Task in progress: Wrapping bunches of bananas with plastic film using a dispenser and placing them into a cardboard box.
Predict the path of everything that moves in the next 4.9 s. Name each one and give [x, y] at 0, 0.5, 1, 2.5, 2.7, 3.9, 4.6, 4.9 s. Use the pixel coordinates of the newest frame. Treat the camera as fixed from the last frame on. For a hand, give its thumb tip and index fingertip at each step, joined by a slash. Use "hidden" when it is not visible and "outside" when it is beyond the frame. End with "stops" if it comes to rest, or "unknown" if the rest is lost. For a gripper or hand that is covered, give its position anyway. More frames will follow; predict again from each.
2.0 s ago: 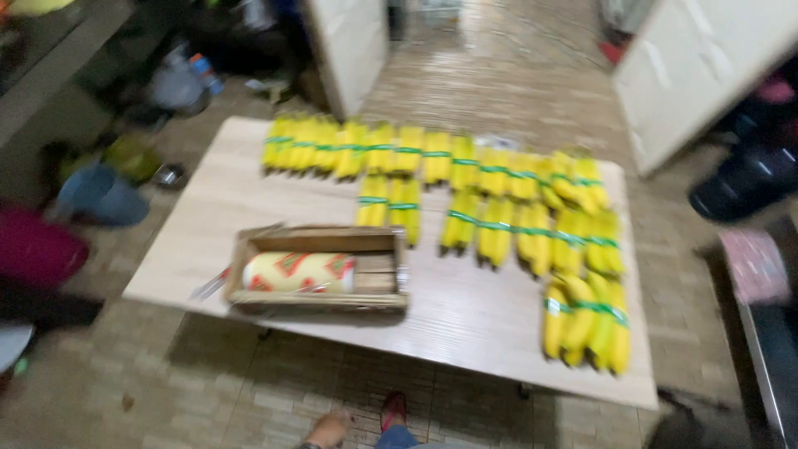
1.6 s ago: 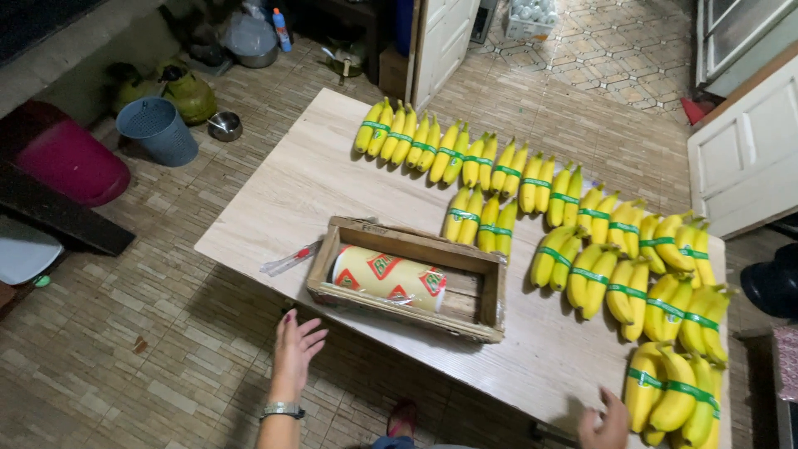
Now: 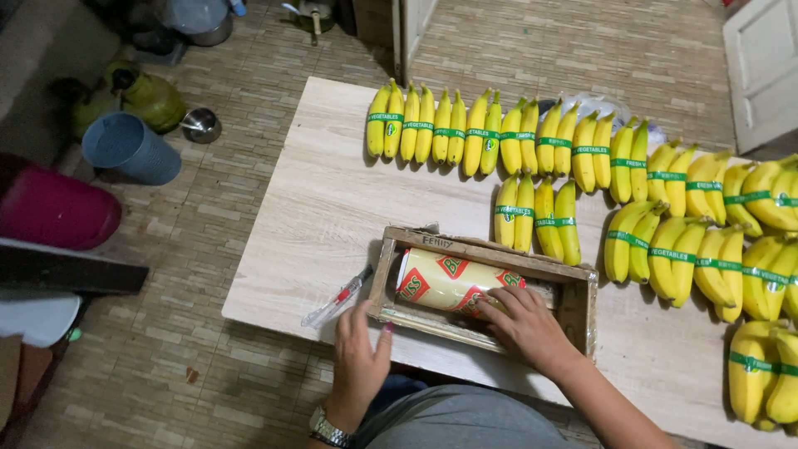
banana bunch with green tape: [556, 222] [556, 222] [556, 222] [553, 217] [571, 225] [510, 367] [500, 359] [502, 357]
Bliss plastic film roll: [459, 287] [458, 285] [461, 287] [455, 304] stops
left hand: [388, 328]/[370, 301] [447, 312]/[453, 283] [459, 275]/[457, 273] unknown
right hand: [491, 323]/[480, 300] [484, 295]/[485, 294] [494, 266]/[493, 264] [543, 241]/[563, 243] [565, 248]/[580, 252] [551, 403]/[523, 336] [542, 364]/[494, 314] [544, 380]/[501, 319]

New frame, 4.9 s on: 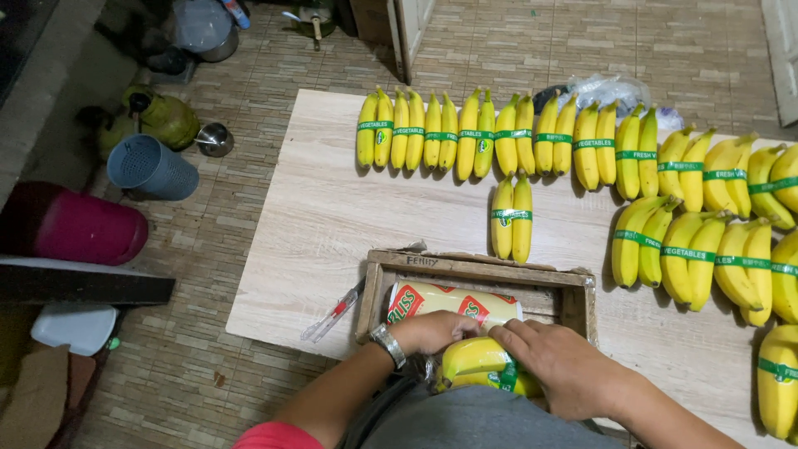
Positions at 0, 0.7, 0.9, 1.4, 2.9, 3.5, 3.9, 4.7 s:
banana bunch with green tape: [495, 369] [500, 369] [495, 375] [497, 379] [489, 384] [491, 377] [492, 360] [446, 328]
left hand: [466, 349]/[478, 347] [426, 381]/[430, 356] [425, 373]/[429, 369] [427, 370]/[427, 367] [475, 432]/[453, 361] [459, 414]/[465, 342] [462, 395]/[479, 341] [431, 353]/[418, 315]
right hand: [538, 395]/[490, 332] [527, 407]/[494, 334] [533, 412]/[492, 341] [536, 414]/[499, 344] [522, 409]/[464, 361] [523, 391]/[462, 356] [498, 341]/[478, 341] [480, 294]/[463, 292]

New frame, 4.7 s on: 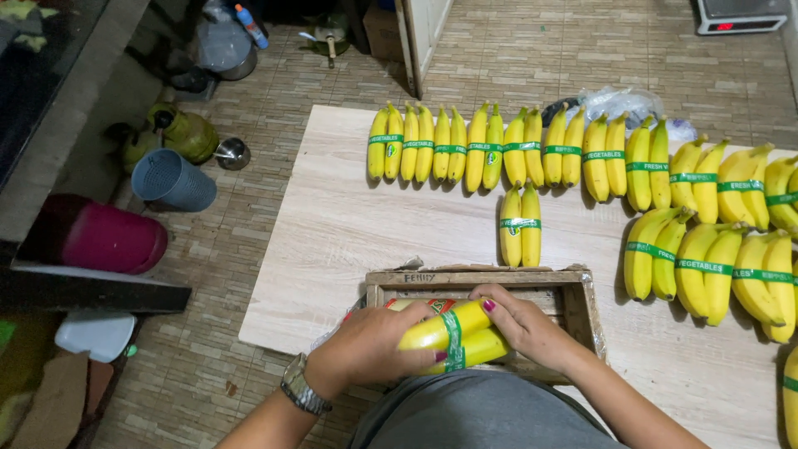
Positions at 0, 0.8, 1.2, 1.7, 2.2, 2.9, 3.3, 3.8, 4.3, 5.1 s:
banana bunch with green tape: [454, 339] [442, 343] [442, 327] [454, 338] [458, 325] [434, 389] [421, 395] [421, 376] [426, 378] [429, 408]
left hand: [439, 363]/[426, 326] [419, 309]/[434, 332] [430, 373]/[396, 331] [436, 364]/[441, 318] [439, 346]/[435, 320] [424, 409]/[426, 383] [411, 406]/[413, 399] [446, 441]/[437, 354] [409, 407]/[427, 365] [408, 434]/[419, 405]
right hand: [488, 305]/[471, 304] [464, 375]/[445, 309] [468, 358]/[456, 308] [466, 370]/[458, 322] [504, 381]/[531, 308] [503, 381]/[526, 313] [447, 422]/[437, 364] [445, 403]/[437, 352] [479, 384]/[503, 326] [490, 431]/[505, 416]

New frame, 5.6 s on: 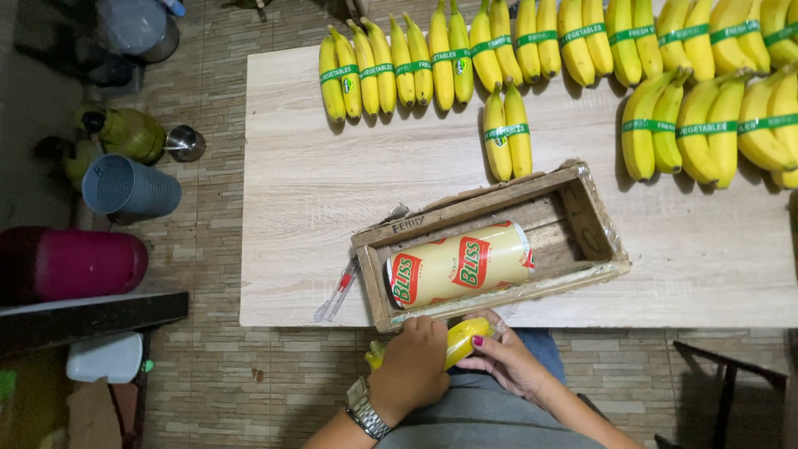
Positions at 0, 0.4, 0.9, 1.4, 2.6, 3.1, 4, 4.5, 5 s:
banana bunch with green tape: [451, 344] [454, 346] [430, 361] [431, 359] [452, 352] [435, 363] [458, 367] [476, 383] [586, 358]
clear and red utility knife: [340, 289] [340, 289] [352, 279] [326, 249] [475, 308] [421, 320] [335, 278] [337, 269] [337, 269]
left hand: [438, 372]/[439, 343] [453, 371]/[454, 343] [346, 269]/[347, 259] [327, 270]/[330, 268] [447, 336]/[488, 314] [382, 349]/[423, 327] [331, 302]/[328, 270] [411, 263]/[435, 245] [627, 446]/[645, 318]
right hand: [474, 341]/[471, 322] [473, 343]/[472, 326] [473, 342]/[473, 327] [473, 341]/[473, 326] [472, 337]/[473, 316] [475, 341]/[471, 331] [512, 356]/[504, 340] [554, 407]/[530, 339] [594, 318]/[592, 295]

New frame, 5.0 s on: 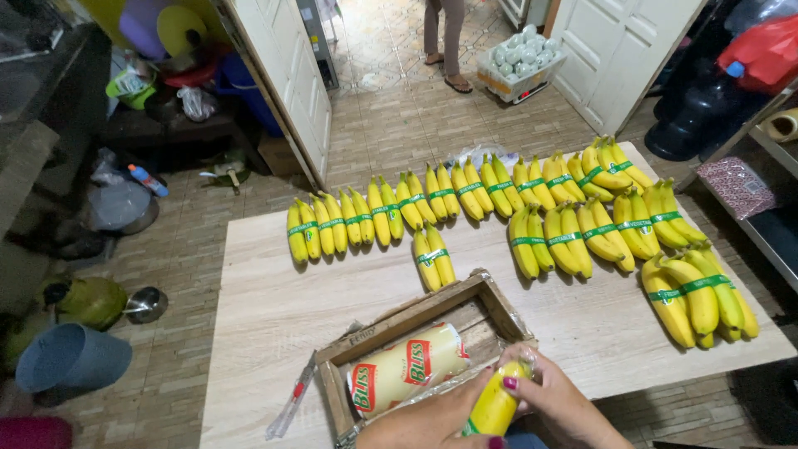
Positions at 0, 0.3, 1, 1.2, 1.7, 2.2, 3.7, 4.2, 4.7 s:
banana bunch with green tape: [493, 408] [520, 371] [550, 372] [538, 370] [523, 356] [518, 350] [585, 394] [709, 396] outside
left hand: [502, 443]/[509, 359] [524, 404]/[521, 359] [553, 395]/[547, 365] [544, 387]/[536, 348] [535, 368]/[527, 340] [527, 362]/[522, 321] [563, 417]/[567, 391] [682, 412]/[670, 395] outside
right hand: [502, 383]/[501, 367] [527, 365]/[531, 351] [563, 328]/[566, 337] [534, 350]/[535, 347] [516, 340]/[513, 339] [536, 336]/[500, 311] [614, 378]/[595, 373] [738, 384]/[712, 379] outside

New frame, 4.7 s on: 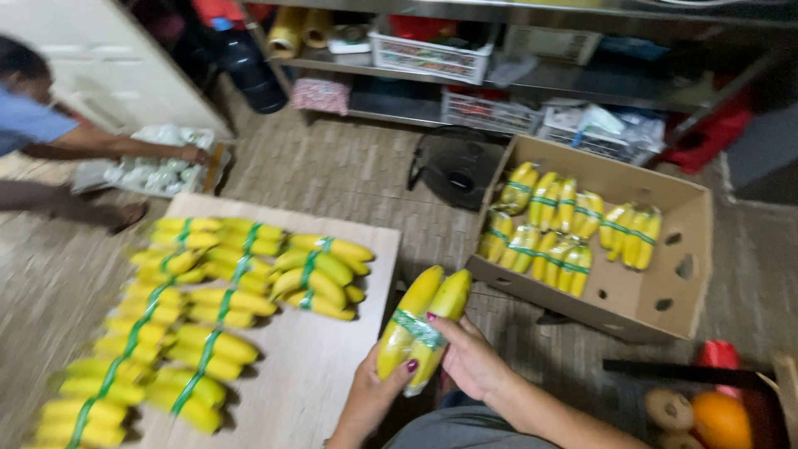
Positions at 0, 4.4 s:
left hand: [415, 364]/[409, 338] outside
right hand: [431, 319]/[427, 306] [390, 278]/[393, 275]

